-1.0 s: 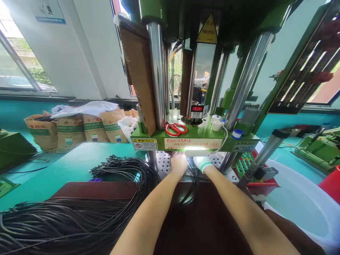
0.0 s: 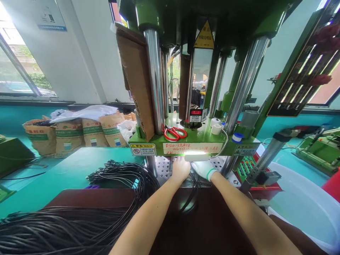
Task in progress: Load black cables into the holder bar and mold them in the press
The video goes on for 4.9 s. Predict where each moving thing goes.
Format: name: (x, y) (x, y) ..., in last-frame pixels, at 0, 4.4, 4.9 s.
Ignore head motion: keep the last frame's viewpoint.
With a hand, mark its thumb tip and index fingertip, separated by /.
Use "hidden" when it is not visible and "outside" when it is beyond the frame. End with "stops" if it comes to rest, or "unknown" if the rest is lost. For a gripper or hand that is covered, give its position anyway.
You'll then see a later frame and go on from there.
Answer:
left hand: (188, 162)/(187, 163) outside outside

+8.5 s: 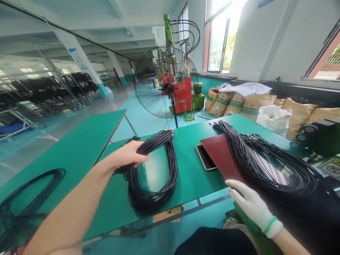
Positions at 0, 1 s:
thick bundle of black cables with metal tips: (142, 149) (167, 153)
left hand: (147, 159)/(143, 156) (152, 191)/(155, 180)
right hand: (230, 188)/(226, 182) (168, 100)/(165, 100)

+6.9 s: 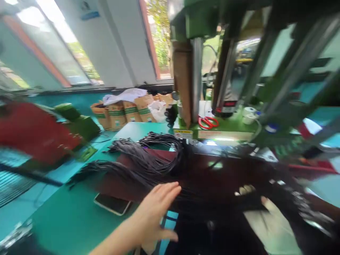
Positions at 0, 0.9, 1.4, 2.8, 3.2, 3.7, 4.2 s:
thick bundle of black cables with metal tips: (195, 193) (246, 199) (252, 197) (279, 202) stops
few black cables with metal tips: hidden hidden hidden (267, 179) (277, 189) (280, 191) (281, 199)
left hand: (172, 223)/(177, 183) (216, 200)/(224, 186) (233, 197)/(246, 195) (257, 183)/(251, 181) (260, 189)/(250, 187) (262, 187)/(248, 188) (256, 195)/(245, 192)

